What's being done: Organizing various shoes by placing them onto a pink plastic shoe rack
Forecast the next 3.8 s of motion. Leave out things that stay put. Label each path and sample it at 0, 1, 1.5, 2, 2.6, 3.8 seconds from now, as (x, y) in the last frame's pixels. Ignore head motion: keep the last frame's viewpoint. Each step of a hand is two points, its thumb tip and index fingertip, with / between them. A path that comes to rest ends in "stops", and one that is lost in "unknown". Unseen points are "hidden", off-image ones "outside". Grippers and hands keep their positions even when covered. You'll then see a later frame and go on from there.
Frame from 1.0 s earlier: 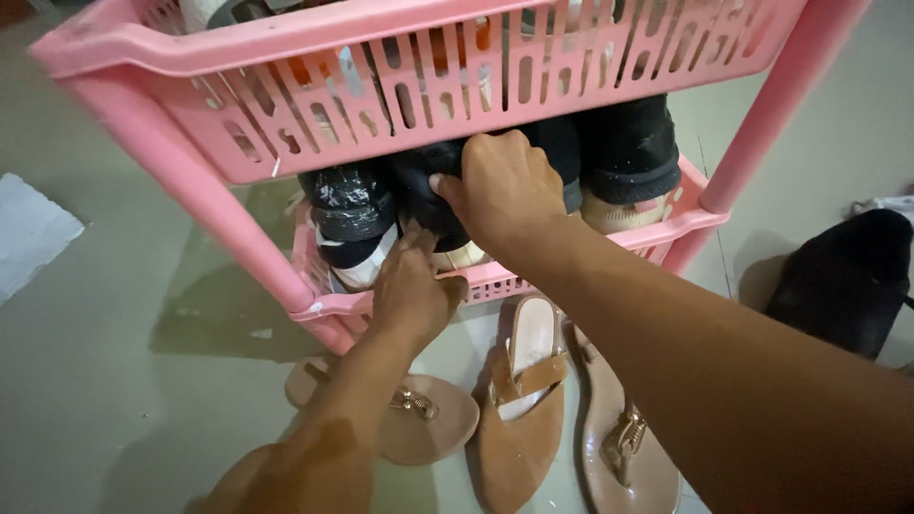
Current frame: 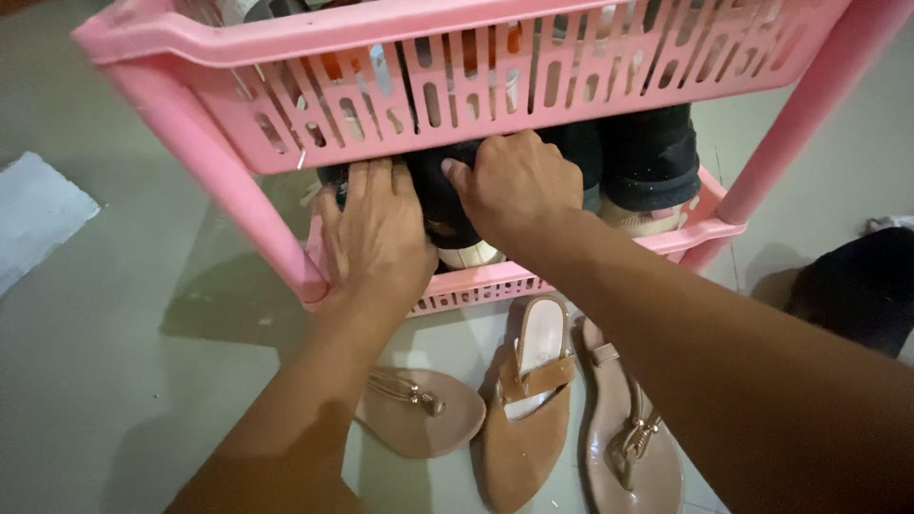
black shoe: (444, 197) (444, 192) (453, 197) (461, 195) stops
left hand: (414, 232)/(396, 162) (407, 238)/(396, 175) (417, 233)/(434, 145) (421, 225)/(437, 140) (422, 218)/(439, 143) (420, 221)/(440, 147)
right hand: (444, 169)/(490, 178) (451, 155)/(488, 153) (452, 167)/(499, 150) (453, 174)/(504, 164) stops

